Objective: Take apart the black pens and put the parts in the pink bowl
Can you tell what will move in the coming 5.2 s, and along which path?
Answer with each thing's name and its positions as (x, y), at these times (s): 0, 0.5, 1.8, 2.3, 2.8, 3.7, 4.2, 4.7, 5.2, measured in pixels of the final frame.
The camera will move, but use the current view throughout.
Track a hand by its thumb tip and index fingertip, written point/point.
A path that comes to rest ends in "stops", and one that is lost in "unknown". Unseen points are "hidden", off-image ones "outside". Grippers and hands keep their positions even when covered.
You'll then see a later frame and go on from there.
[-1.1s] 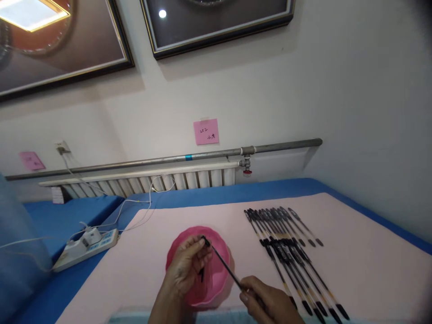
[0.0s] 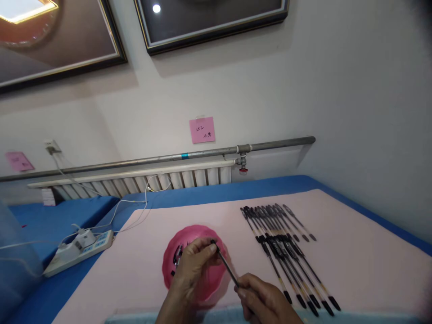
black pen: (233, 276) (239, 266) (239, 268) (239, 268) (236, 269) (230, 276) (233, 278) stops
black rubber pen grip: (215, 247) (225, 237) (224, 240) (223, 241) (221, 244) (216, 254) stops
silver pen tip cone: hidden hidden hidden hidden (201, 231) (205, 240) (212, 245) stops
left hand: (218, 244)/(216, 240) (208, 239)/(211, 240) unknown
right hand: (237, 285)/(242, 301) (240, 272)/(246, 291) (242, 277)/(242, 288) (241, 278)/(241, 288) (240, 281)/(241, 293) (237, 290)/(240, 302) (237, 288)/(241, 299) (237, 291)/(241, 303) (237, 290)/(241, 304)

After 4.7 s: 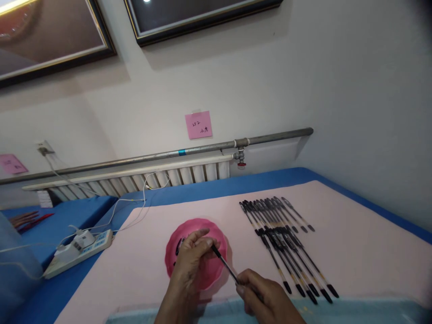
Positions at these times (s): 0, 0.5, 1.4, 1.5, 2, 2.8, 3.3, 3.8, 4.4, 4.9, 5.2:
black pen: (232, 274) (233, 273) (233, 273) (233, 273) (234, 274) (238, 272) (238, 265) (237, 264) (236, 266) (234, 270) (232, 272)
black rubber pen grip: (217, 251) (217, 251) (216, 250) (216, 250) (217, 250) (220, 245) (225, 237) (224, 237) (220, 243) (217, 249) (215, 255)
silver pen tip cone: (211, 243) (211, 243) (212, 243) (211, 243) (213, 242) (213, 236) (220, 228) (219, 229) (215, 236) (211, 242) (208, 250)
left hand: (213, 236)/(208, 228) (214, 236)/(210, 245) (214, 238)/(212, 240) (214, 238)/(213, 239) (214, 240)/(213, 241) (208, 233)/(215, 232) (187, 244)/(184, 246) (201, 257)/(198, 259) (199, 238)/(200, 238) (200, 245)/(202, 240) (199, 247)/(201, 244)
right hand: (238, 284)/(241, 296) (237, 284)/(241, 297) (237, 284)/(240, 294) (237, 284)/(241, 295) (238, 282)/(241, 296) (245, 279)/(242, 290) (245, 269)/(246, 277) (244, 270)/(244, 277) (242, 272)/(245, 286) (243, 279)/(243, 289) (242, 280)/(244, 291)

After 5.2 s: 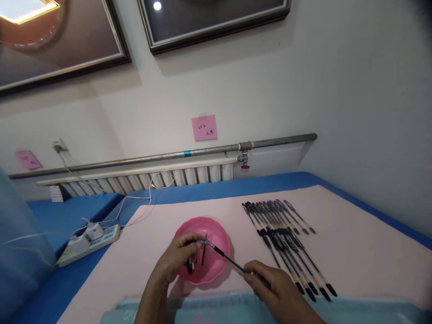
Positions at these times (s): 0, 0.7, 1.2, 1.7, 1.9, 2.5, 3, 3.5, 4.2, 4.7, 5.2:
black pen: (235, 264) (237, 267) (235, 267) (235, 272) (244, 258) (322, 264) (311, 266) (299, 248) stops
clear pen cap with black clip: (203, 242) (202, 244) (203, 248) (216, 260) (220, 239) (303, 245) hidden hidden hidden hidden hidden
left hand: (204, 242)/(206, 240) (201, 245)/(204, 243) (203, 247)/(205, 247) (214, 257)/(219, 254) (215, 242)/(212, 227) (220, 251)/(219, 239) (165, 225)/(169, 227) (172, 232)/(175, 237) (192, 250)/(193, 249) (203, 250)/(202, 248) (176, 233)/(177, 236)
right hand: (244, 273)/(246, 284) (245, 272)/(246, 284) (246, 275)/(246, 286) (245, 278)/(245, 290) (262, 268)/(257, 272) (333, 272)/(333, 281) (315, 271)/(311, 267) (206, 216)/(204, 218) (212, 238)/(210, 244) (208, 245)/(206, 249) (213, 248)/(205, 234)

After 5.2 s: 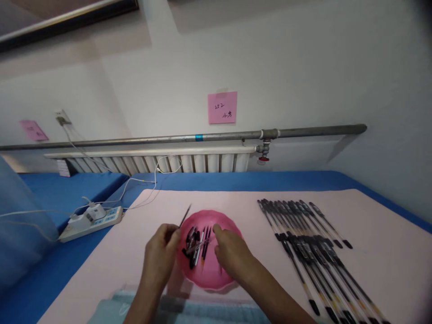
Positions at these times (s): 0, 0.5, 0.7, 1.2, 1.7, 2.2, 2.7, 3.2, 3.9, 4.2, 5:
black ink refill: (184, 219) (183, 215) (183, 215) (184, 220) (203, 233) (204, 233) (206, 233) (197, 240) (194, 233) (181, 231) (183, 230)
clear pen barrel: (206, 241) (225, 219) (227, 217) (228, 213) (227, 212) (227, 212) (221, 216) (196, 241) (195, 239) (181, 235) (184, 234)
left hand: (182, 228)/(183, 231) (184, 224)/(185, 224) (183, 221)/(186, 220) (183, 226)/(184, 226) (202, 237)/(202, 239) (201, 237)/(202, 241) (202, 236)/(202, 241) (175, 220)/(184, 220) (198, 233)/(198, 245) (186, 226)/(185, 235) (190, 227)/(188, 236)
right hand: (223, 248)/(214, 230) (223, 217)/(221, 216) (225, 213)/(225, 212) (228, 208)/(231, 208) (232, 205)/(234, 208) (231, 205)/(233, 208) (221, 212)/(223, 214) (198, 231)/(202, 236) (198, 231)/(197, 234) (188, 257)/(181, 241) (188, 257)/(181, 243)

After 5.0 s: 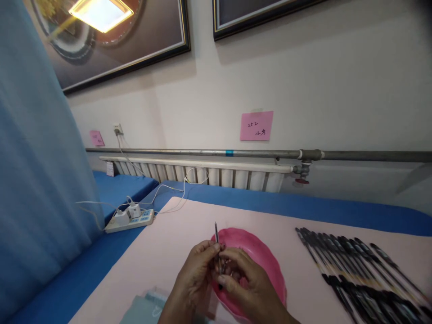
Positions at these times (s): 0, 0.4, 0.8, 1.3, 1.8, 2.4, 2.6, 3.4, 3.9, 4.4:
black ink refill: (218, 246) (204, 240) (192, 232) (196, 233) (196, 233) (198, 234) stops
clear pen barrel: (219, 250) (206, 243) (194, 234) (199, 235) (199, 236) (200, 238) stops
left hand: (227, 244)/(223, 253) (205, 234)/(207, 238) (196, 232)/(196, 232) (200, 232)/(200, 235) stops
right hand: (222, 276)/(216, 258) (247, 243)/(245, 242) (238, 259)/(233, 264) (222, 273)/(214, 275) (241, 246)/(236, 254) (238, 257)/(226, 256) (236, 262)/(227, 266) (246, 259)/(240, 267) (255, 257)/(251, 267) (251, 258)/(243, 262)

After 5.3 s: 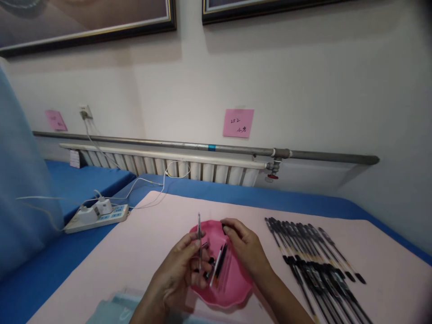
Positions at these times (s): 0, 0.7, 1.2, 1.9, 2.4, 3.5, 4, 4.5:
black ink refill: (200, 241) (223, 250) (222, 256) (217, 254) (216, 254) (186, 235) stops
clear pen barrel: (200, 245) (222, 253) (221, 259) (217, 258) (215, 257) (186, 239) stops
black rubber pen grip: (224, 227) (228, 223) (230, 226) (223, 226) (219, 230) (188, 215) (187, 214) (191, 216)
left hand: (205, 238)/(205, 234) (224, 258)/(224, 252) (224, 259)/(225, 254) (221, 255)/(223, 249) (221, 252)/(222, 249) (192, 233)/(192, 228) (190, 232)/(192, 228) (192, 235)/(195, 230)
right hand: (227, 225)/(220, 223) (231, 221)/(229, 217) (233, 223)/(230, 220) (223, 227)/(221, 222) (219, 231)/(217, 226) (228, 238)/(225, 241) (218, 254)/(209, 259) (219, 262)/(216, 270)

